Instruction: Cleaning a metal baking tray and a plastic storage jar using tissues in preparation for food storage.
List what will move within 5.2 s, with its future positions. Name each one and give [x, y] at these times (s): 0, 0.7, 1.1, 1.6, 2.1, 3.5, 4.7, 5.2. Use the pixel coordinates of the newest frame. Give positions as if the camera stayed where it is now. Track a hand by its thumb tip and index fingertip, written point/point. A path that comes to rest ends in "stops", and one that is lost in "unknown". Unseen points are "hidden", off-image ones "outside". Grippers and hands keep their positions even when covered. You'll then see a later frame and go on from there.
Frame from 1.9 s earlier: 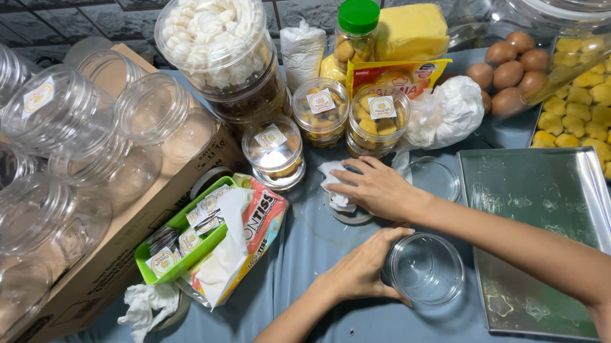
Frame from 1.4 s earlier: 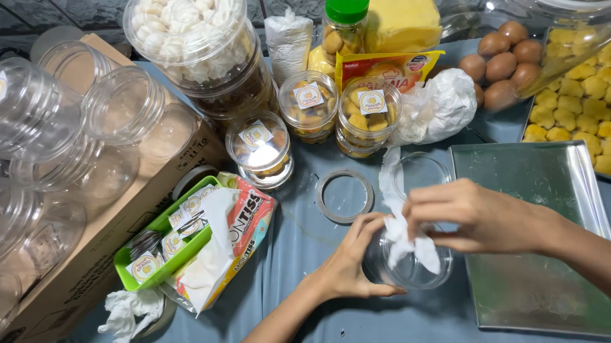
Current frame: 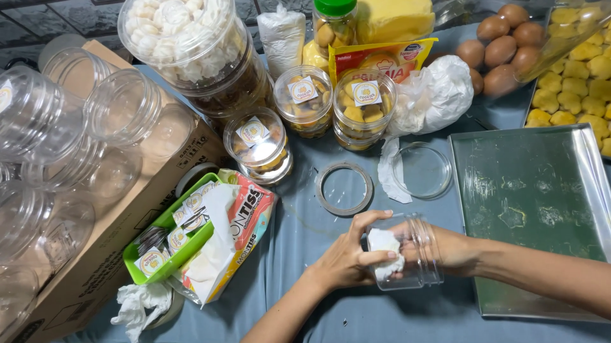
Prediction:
clear plastic jar: [404, 252] [348, 211] [381, 239] [386, 238] [390, 242] [402, 235] [390, 250] [392, 231]
crumpled white tissue: [385, 252] [431, 208] [361, 242] [372, 248] [375, 264] [378, 231] [367, 240] [367, 209]
left hand: [400, 277]/[394, 254] [375, 248]/[320, 203] [389, 278]/[359, 211] [392, 279]/[368, 215] [388, 290]/[371, 218] [399, 280]/[372, 220] [362, 260]/[382, 228] [387, 266]/[374, 198]
right hand: [395, 259]/[386, 262] [444, 201]/[431, 195] [410, 252]/[380, 248] [383, 252]/[372, 252] [392, 265]/[382, 271] [382, 235]/[376, 232] [412, 256]/[382, 254] [392, 230]/[372, 222]

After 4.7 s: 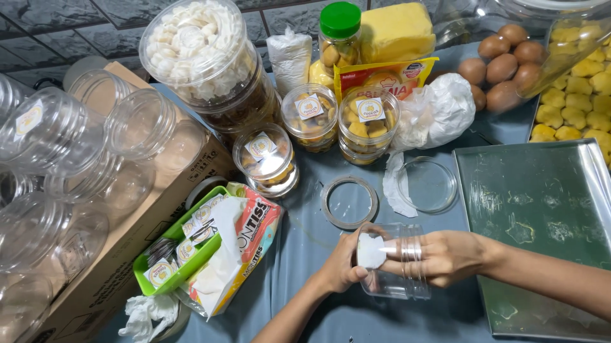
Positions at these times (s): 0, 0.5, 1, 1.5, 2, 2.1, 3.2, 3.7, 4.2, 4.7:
clear plastic jar: [393, 261] [395, 242] [397, 253] [410, 265] [405, 260] [404, 260] [407, 255] [399, 251] [403, 254] [412, 254]
crumpled white tissue: [370, 251] [371, 220] [374, 240] [394, 281] [379, 242] [377, 240] [403, 266] [389, 245] [397, 269] [398, 248]
left hand: [365, 270]/[385, 239] [390, 277]/[377, 210] [399, 292]/[378, 217] [406, 307]/[389, 226] [405, 300]/[385, 223] [405, 301]/[385, 223] [404, 288]/[387, 221] [392, 274]/[382, 222] [396, 274]/[383, 220] [405, 279]/[390, 218]
right hand: [416, 268]/[386, 265] [395, 241]/[375, 233] [400, 249]/[378, 240] [398, 281]/[392, 279] [407, 264]/[381, 245] [404, 262]/[380, 249] [429, 228]/[417, 264] [413, 300]/[392, 247] [412, 286]/[405, 275] [416, 288]/[405, 253]

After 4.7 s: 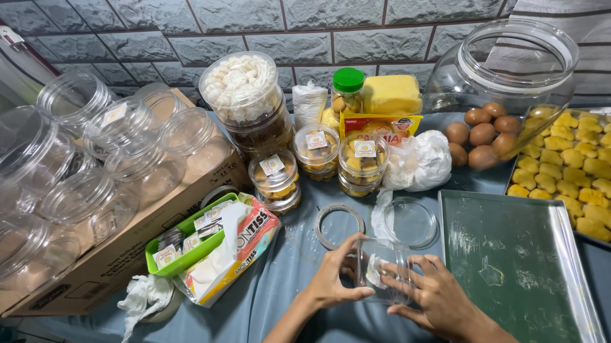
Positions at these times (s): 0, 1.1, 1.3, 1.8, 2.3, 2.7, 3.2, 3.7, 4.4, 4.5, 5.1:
clear plastic jar: [384, 272] [397, 267] [402, 276] [407, 285] [406, 277] [416, 274] [415, 271] [417, 270] [420, 268] [409, 268] [414, 274]
crumpled white tissue: [376, 272] [386, 281] [386, 280] [395, 262] [389, 260] [396, 261] [402, 294] [401, 284] [412, 271] [414, 276] [410, 278]
left hand: [373, 290]/[370, 240] [386, 291]/[385, 231] [383, 296]/[390, 235] [378, 289]/[399, 245] [389, 301]/[394, 239] [404, 313]/[399, 242] [402, 313]/[405, 258] [403, 311]/[398, 243] [410, 297]/[419, 291] [413, 303]/[414, 270] [407, 288]/[418, 279]
right hand: [388, 312]/[382, 277] [432, 320]/[397, 296] [444, 325]/[395, 296] [391, 336]/[397, 275] [397, 340]/[392, 278] [482, 292]/[409, 267] [467, 273]/[410, 294] [443, 296]/[405, 294] [433, 278]/[415, 268] [425, 279]/[415, 274] [438, 282]/[413, 278]

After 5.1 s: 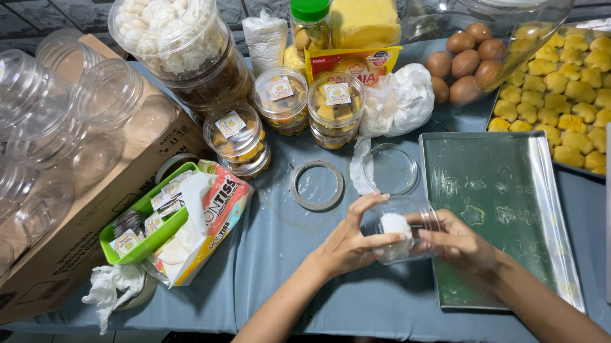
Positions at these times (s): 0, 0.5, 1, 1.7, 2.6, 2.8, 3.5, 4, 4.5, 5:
clear plastic jar: [401, 230] [402, 213] [395, 219] [402, 222] [401, 220] [402, 224] [397, 230] [395, 224] [359, 209] [396, 242]
crumpled white tissue: [395, 231] [406, 229] [402, 236] [404, 238] [390, 240] [392, 238] [378, 208] [394, 239] [423, 201] [382, 219]
left hand: [393, 243]/[406, 236] [402, 250]/[376, 183] [400, 256]/[380, 198] [402, 261]/[392, 201] [396, 263]/[384, 208] [395, 264]/[389, 212] [389, 263]/[375, 198] [389, 257]/[367, 194] [324, 212]/[344, 171] [380, 241]/[386, 199]
right hand: [424, 232]/[399, 230] [407, 235]/[409, 238] [412, 234]/[404, 231] [413, 227]/[409, 239] [408, 243]/[392, 253] [428, 237]/[397, 224] [393, 278]/[385, 224] [437, 243]/[402, 242] [443, 204]/[437, 192] [402, 252]/[386, 235]

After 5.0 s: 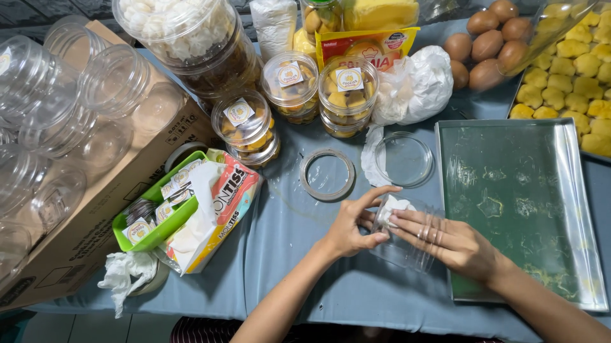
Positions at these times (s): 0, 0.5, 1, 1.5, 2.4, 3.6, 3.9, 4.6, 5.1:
clear plastic jar: [408, 235] [415, 239] [411, 234] [412, 231] [406, 224] [348, 183] [401, 228] [404, 236] [395, 227]
crumpled white tissue: [393, 212] [396, 257] [390, 254] [383, 224] [386, 212] [440, 187] [386, 219] [397, 252] [400, 205]
left hand: [391, 234]/[398, 190] [399, 268]/[400, 198] [400, 266]/[398, 196] [401, 253]/[397, 188] [391, 239]/[389, 184] [318, 200]/[321, 158] [380, 235]/[389, 186] [392, 266]/[393, 199] [392, 238]/[392, 193]
right hand: [414, 245]/[397, 228] [413, 262]/[394, 259] [410, 263]/[394, 258] [402, 238]/[387, 234] [408, 231]/[390, 213] [451, 202]/[455, 185] [416, 251]/[400, 234] [413, 257]/[393, 253] [403, 238]/[386, 222]

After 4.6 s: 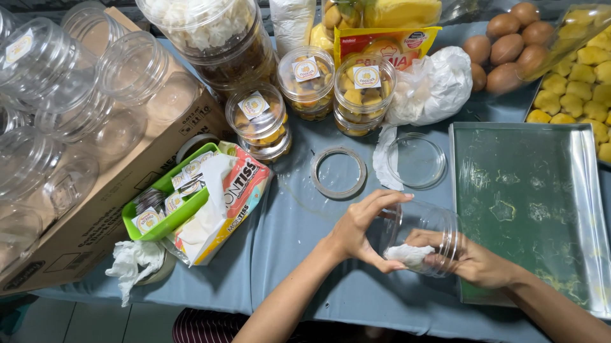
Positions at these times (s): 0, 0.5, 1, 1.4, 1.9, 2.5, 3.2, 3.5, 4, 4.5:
clear plastic jar: [418, 238] [409, 229] [414, 234] [425, 226] [428, 225] [426, 222] [431, 237] [431, 227] [432, 234] [422, 222]
crumpled white tissue: [409, 254] [412, 207] [390, 248] [410, 220] [404, 235] [406, 231] [408, 242] [423, 232] [408, 232] [406, 219]
left hand: [404, 268]/[408, 201] [406, 240]/[407, 195] [412, 266]/[415, 205] [420, 264]/[421, 218] [414, 257]/[410, 200] [414, 248]/[411, 204] [415, 272]/[421, 217] [421, 260]/[416, 210] [419, 266]/[420, 203] [415, 244]/[408, 187]
right hand: [425, 260]/[404, 256] [413, 241]/[397, 225] [408, 258]/[389, 245] [435, 217]/[420, 206] [421, 236]/[409, 226] [423, 238]/[410, 232] [411, 252]/[402, 251] [440, 225]/[424, 221] [420, 254]/[404, 248] [433, 249]/[400, 228]

